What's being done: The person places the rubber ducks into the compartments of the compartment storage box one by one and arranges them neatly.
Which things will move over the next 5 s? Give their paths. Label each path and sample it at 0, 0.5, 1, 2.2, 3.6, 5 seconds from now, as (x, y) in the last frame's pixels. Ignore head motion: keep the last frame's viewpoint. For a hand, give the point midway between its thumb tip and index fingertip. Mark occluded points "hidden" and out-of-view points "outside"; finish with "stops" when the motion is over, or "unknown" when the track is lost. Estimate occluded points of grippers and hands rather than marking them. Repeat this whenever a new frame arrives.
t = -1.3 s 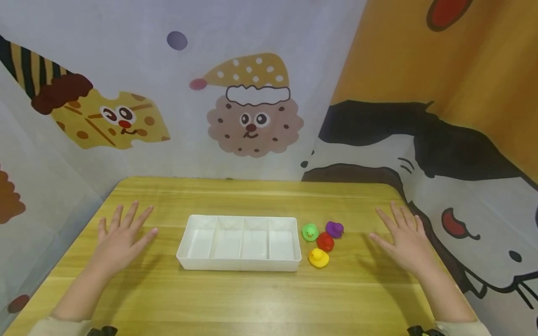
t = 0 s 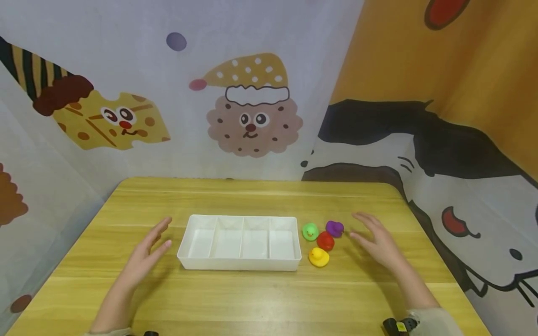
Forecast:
purple rubber duck: (335, 229) (335, 229) (335, 229) (333, 228) (318, 217) (259, 223)
left hand: (170, 231) (175, 240) (181, 245) stops
right hand: (354, 225) (348, 227) (343, 228) (339, 228) (323, 221) (261, 227)

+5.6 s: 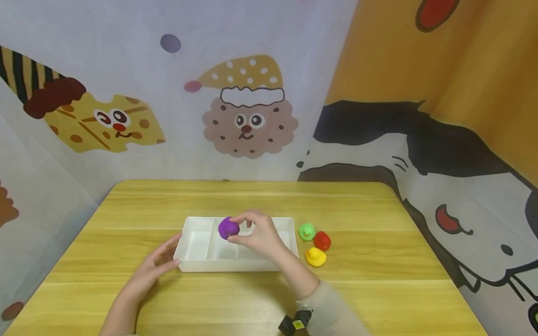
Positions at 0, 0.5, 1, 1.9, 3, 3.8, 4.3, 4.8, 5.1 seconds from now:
purple rubber duck: (228, 229) (213, 230) (202, 231) (199, 236) (197, 241) stops
right hand: (230, 232) (213, 234) (201, 234) (194, 236) (193, 244) stops

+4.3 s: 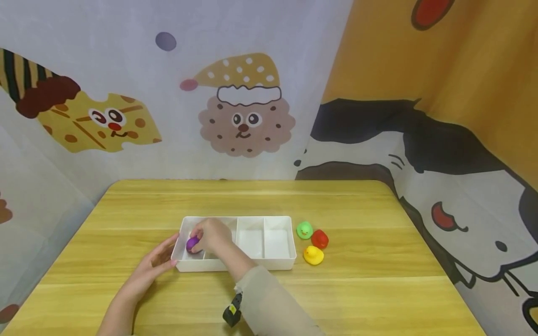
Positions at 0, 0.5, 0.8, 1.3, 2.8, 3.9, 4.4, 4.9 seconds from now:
right hand: (191, 246) (191, 246) (192, 245) (191, 242) (221, 235) (296, 245) (311, 250) (314, 253)

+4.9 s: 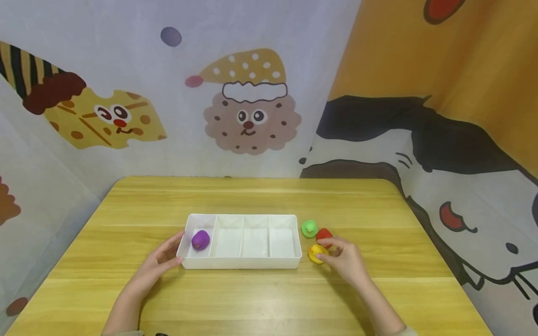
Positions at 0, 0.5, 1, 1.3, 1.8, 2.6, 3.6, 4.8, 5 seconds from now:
yellow rubber duck: (318, 254) (317, 254) (318, 254) (318, 254) (318, 249) (299, 236) (257, 228) (231, 232) (230, 234)
right hand: (319, 252) (318, 253) (317, 253) (318, 253) (319, 250) (299, 237) (257, 227) (231, 232) (230, 233)

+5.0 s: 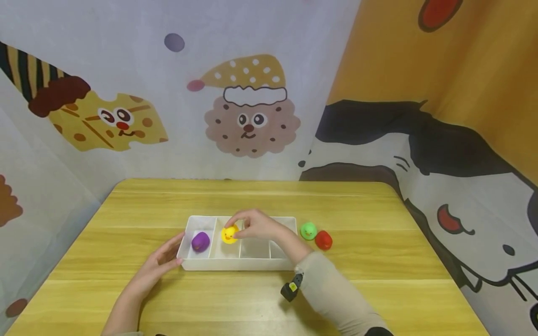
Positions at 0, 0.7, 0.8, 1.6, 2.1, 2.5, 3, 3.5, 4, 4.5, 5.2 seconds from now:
right hand: (230, 234) (228, 238) (228, 239) (228, 243) (229, 235) (235, 229) (255, 231) (286, 235) (314, 237) (328, 238) (328, 239)

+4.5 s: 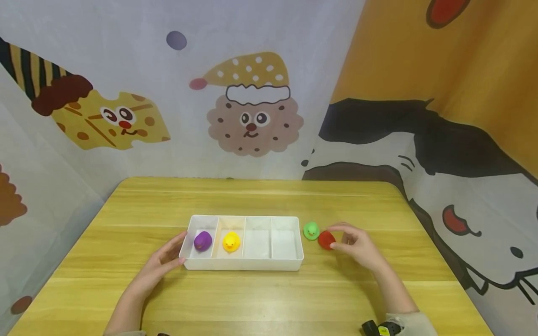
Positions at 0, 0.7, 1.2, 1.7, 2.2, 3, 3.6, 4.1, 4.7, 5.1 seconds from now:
red rubber duck: (326, 240) (327, 241) (327, 241) (327, 242) (329, 241) (320, 235) (303, 233) (287, 233) (270, 233) (264, 233)
right hand: (331, 238) (331, 240) (331, 241) (332, 241) (334, 241) (327, 237) (309, 235) (292, 234) (273, 234) (265, 234)

